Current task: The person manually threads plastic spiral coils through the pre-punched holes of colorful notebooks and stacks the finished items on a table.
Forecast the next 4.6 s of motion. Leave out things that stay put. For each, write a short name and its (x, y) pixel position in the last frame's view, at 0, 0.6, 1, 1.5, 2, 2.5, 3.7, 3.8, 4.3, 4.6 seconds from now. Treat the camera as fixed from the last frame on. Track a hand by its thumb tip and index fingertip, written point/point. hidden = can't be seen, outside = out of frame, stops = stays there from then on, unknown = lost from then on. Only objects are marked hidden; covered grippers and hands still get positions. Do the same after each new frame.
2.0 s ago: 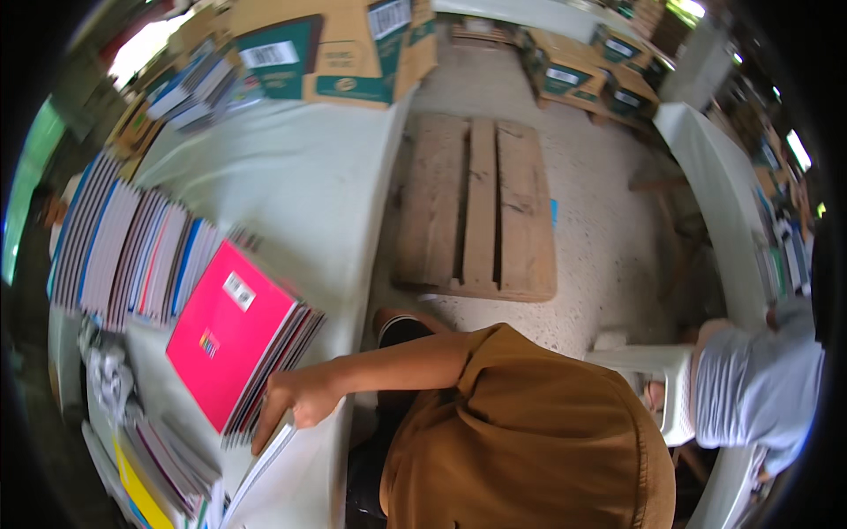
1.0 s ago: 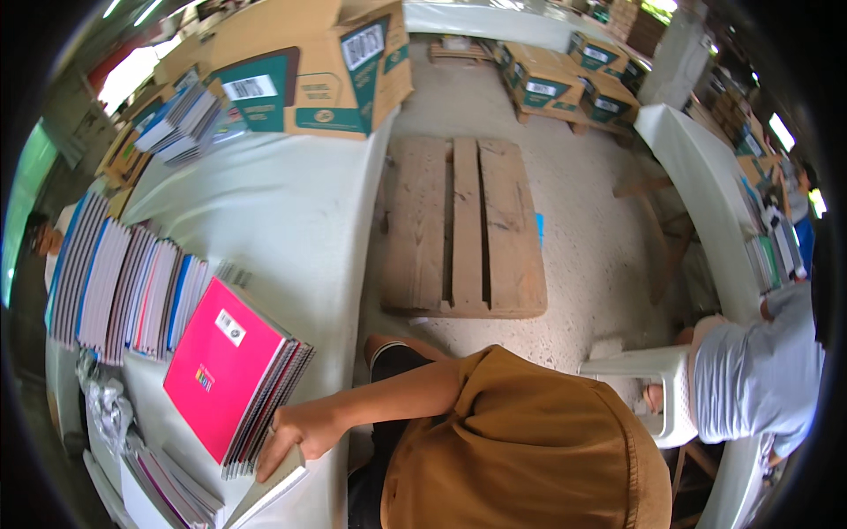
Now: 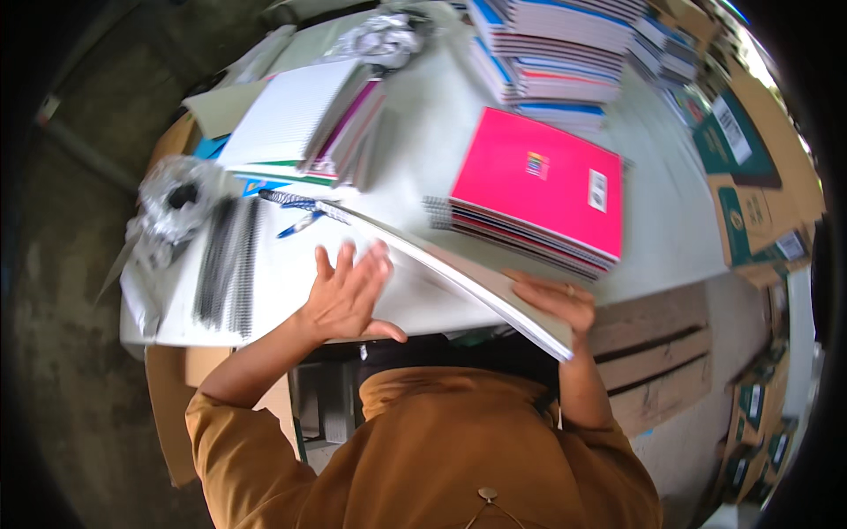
white notebook: (457, 275) (445, 290) (427, 309) (436, 274) (439, 288) (432, 300) (419, 267) (424, 269) (432, 263) (428, 258)
black spiral coil: (307, 205) (320, 236) (316, 267) (369, 250) (328, 234) (372, 262) (368, 229) (362, 240) (395, 242) (397, 242)
left hand: (392, 322)/(348, 235) (397, 326)/(338, 245) (402, 317)/(354, 282) (404, 287)/(364, 226) (432, 337)/(389, 247) (439, 330)/(377, 249) (477, 371)/(435, 261) (435, 329)/(428, 254) (483, 387)/(483, 299) (495, 386)/(497, 298)
right hand: (505, 312)/(505, 281) (492, 316)/(488, 292) (482, 328)/(477, 298) (485, 293)/(477, 266) (490, 304)/(473, 278) (474, 320)/(470, 287) (473, 309)/(469, 275) (473, 303)/(466, 278) (472, 303)/(473, 267) (462, 306)/(465, 264)

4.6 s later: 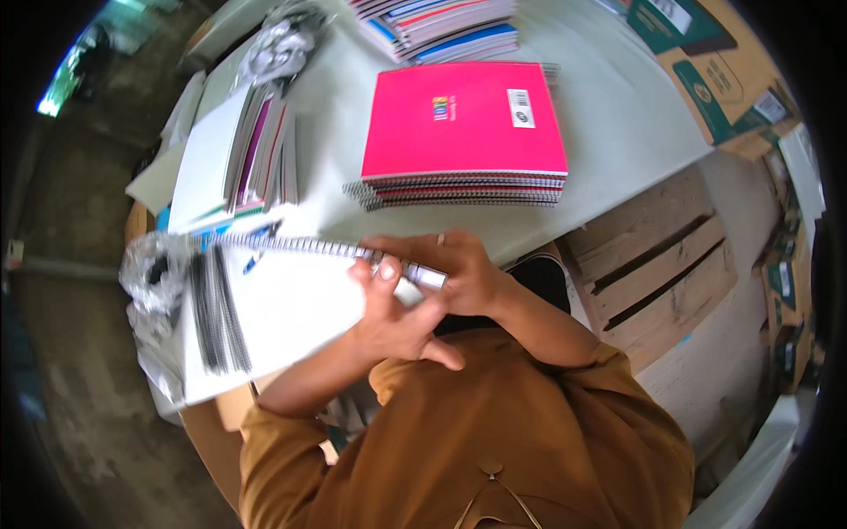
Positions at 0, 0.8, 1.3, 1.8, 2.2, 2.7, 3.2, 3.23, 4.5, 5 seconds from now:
white notebook: (341, 251) (398, 281) (464, 77) (463, 124) stops
black spiral coil: (315, 246) (384, 164) (462, 88) (458, 179) (453, 173) stops
left hand: (459, 356)/(418, 268) (405, 278)/(406, 259) (289, 107)/(287, 64) (364, 156)/(361, 159) (288, 148)/(268, 133) (229, 212)/(221, 186) (239, 204)/(223, 186) (235, 200)/(221, 185) (223, 214)/(214, 189) (214, 211)/(211, 192)
right hand: (397, 285)/(373, 246) (384, 297)/(374, 273) (600, 93)/(606, 77) (556, 153)/(563, 132) (578, 169)/(600, 145) (563, 167)/(589, 141) (520, 185)/(549, 154) (512, 188)/(539, 155) (478, 198)/(472, 177) (475, 200)/(464, 182)

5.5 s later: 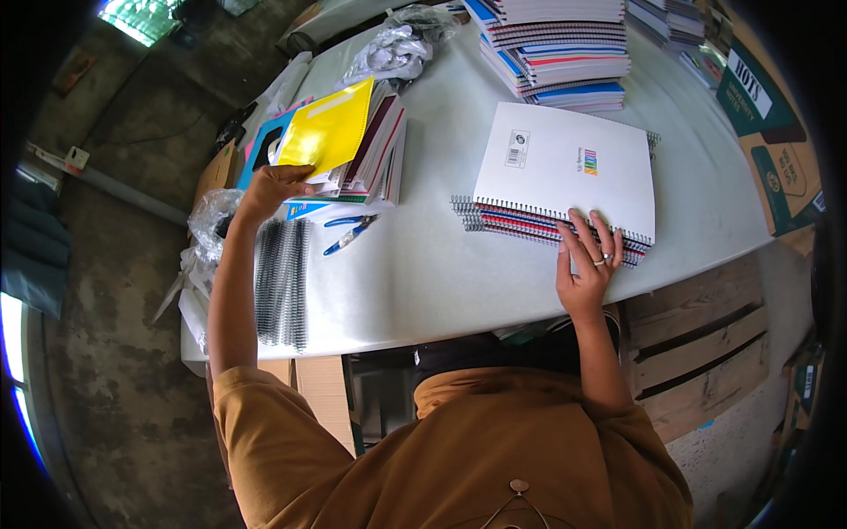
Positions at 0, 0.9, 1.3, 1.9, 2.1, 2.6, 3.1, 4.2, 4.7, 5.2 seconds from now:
yellow notebook: (327, 128) (287, 111) (386, 234) (466, 247) (459, 235) (465, 233) (458, 236) (459, 245) (469, 249) (368, 288)
black spiral coil: hidden hidden hidden hidden hidden hidden (270, 273) (306, 255) (315, 259) (334, 336)
left hand: (313, 189)/(309, 168) (233, 151)/(230, 139) (250, 272)/(242, 241) (414, 282)/(409, 261) (414, 280)/(409, 256) (378, 274)/(381, 250) (264, 255)/(268, 255) (312, 211)/(323, 244) (327, 233)/(328, 274) (349, 336)/(346, 322)
right hand: (565, 245)/(559, 227) (571, 245)/(570, 226) (499, 234)/(493, 189) (522, 257)/(527, 229) (536, 238)/(538, 203) (542, 237)/(536, 201) (532, 229)/(532, 203) (537, 249)/(526, 232) (550, 249)/(543, 232) (433, 329)/(445, 213)

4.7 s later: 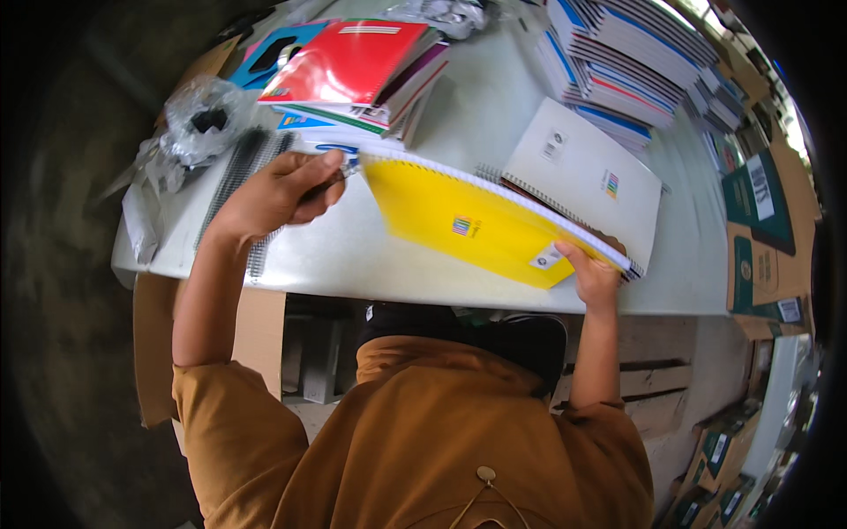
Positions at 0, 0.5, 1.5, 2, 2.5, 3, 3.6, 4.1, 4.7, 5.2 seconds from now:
yellow notebook: (482, 218) (397, 226) (489, 223) (488, 226) (486, 239) (484, 238) (480, 244) (483, 252) (487, 251) (482, 256)
black spiral coil: (318, 179) (334, 274) (348, 153) (366, 152) (254, 237) (258, 255) (315, 181) (339, 192) (337, 180) (347, 192)
left hand: (343, 153)/(325, 201) (355, 279)/(352, 261) (340, 140)/(350, 167) (365, 159)/(351, 166) (363, 173)/(365, 166) (347, 183)/(354, 166) (344, 200)/(354, 170) (354, 200)/(368, 182) (351, 191)/(357, 162) (339, 210)/(349, 179)
right hand: (556, 244)/(557, 227) (465, 291)/(541, 176) (565, 253)/(570, 227) (563, 255)/(563, 236) (566, 266)/(563, 243) (561, 264)/(559, 241) (561, 273)/(559, 249) (569, 276)/(560, 254) (562, 278)/(552, 251) (558, 280)/(550, 258)

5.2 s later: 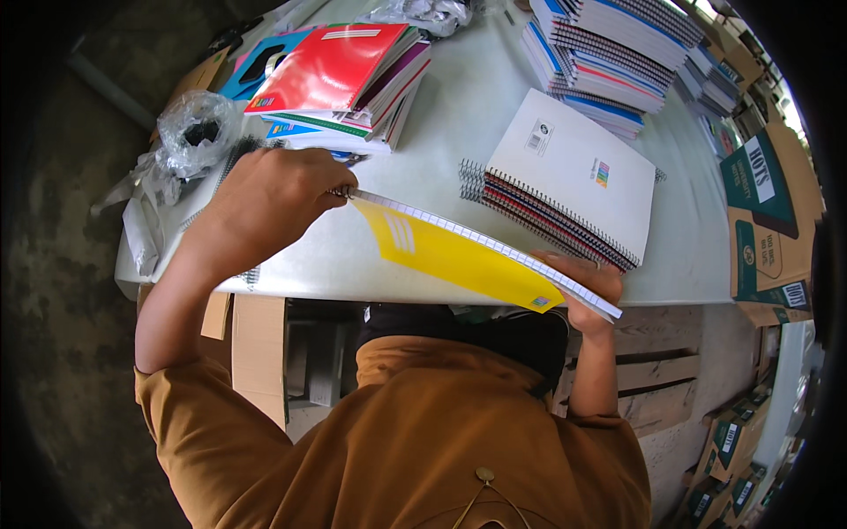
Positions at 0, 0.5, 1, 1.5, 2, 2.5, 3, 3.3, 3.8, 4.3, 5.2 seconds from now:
yellow notebook: (476, 254) (478, 259) (474, 260) (473, 263) (474, 259) (473, 259) (459, 273) (461, 267) (461, 265) (468, 247) (456, 266)
black spiral coil: (337, 193) (345, 189) (347, 190) (354, 199) (350, 183) (366, 183) (313, 186) (309, 182) (341, 177) (299, 161) (353, 186)
left hand: (330, 211)/(338, 180) (320, 197)/(338, 158) (349, 192)/(339, 173) (355, 184)/(359, 150) (336, 187)/(352, 155) (372, 198)/(375, 129) (413, 305)/(383, 231) (372, 281)/(302, 214) (420, 293)/(361, 209) (421, 170)/(385, 177) (441, 328)/(414, 231)
right hand: (555, 278)/(547, 254) (559, 303)/(544, 253) (556, 292)/(542, 262) (544, 296)/(543, 268) (546, 293)/(543, 265) (538, 297)/(540, 269) (513, 302)/(520, 278) (513, 297)/(518, 271) (511, 293)/(515, 265) (525, 262)/(524, 238) (505, 295)/(514, 263)

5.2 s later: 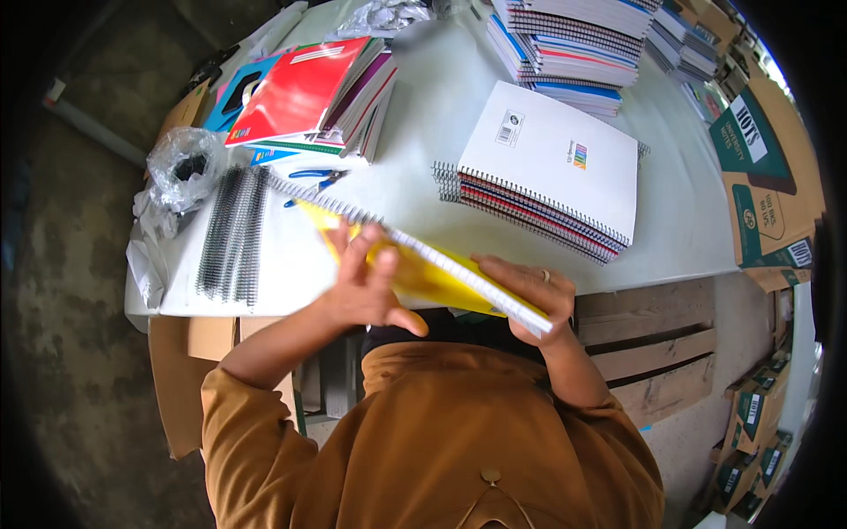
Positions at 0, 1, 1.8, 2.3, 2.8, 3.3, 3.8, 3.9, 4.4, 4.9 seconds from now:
yellow notebook: (430, 268) (430, 256) (420, 268) (428, 259) (407, 256) (435, 243) (422, 219) (434, 231) (457, 300) (456, 276)
black spiral coil: (324, 204) (285, 172) (324, 217) (352, 202) (372, 247) (406, 221) (409, 199) (416, 218) (374, 218) (412, 165)
left hand: (428, 330)/(384, 240) (411, 163)/(390, 179) (426, 347)/(373, 259) (447, 328)/(401, 236) (437, 322)/(351, 245) (472, 370)/(488, 271) (499, 364)/(495, 265) (493, 385)/(508, 281) (496, 255)/(517, 239) (461, 223)/(480, 209)
right hand: (483, 292)/(486, 259) (475, 277)/(467, 245) (467, 302)/(461, 269) (464, 300)/(463, 261) (450, 313)/(441, 281) (471, 288)/(474, 248) (469, 284)/(467, 240) (469, 277)/(469, 236) (467, 271)/(470, 242) (446, 246)/(447, 208)

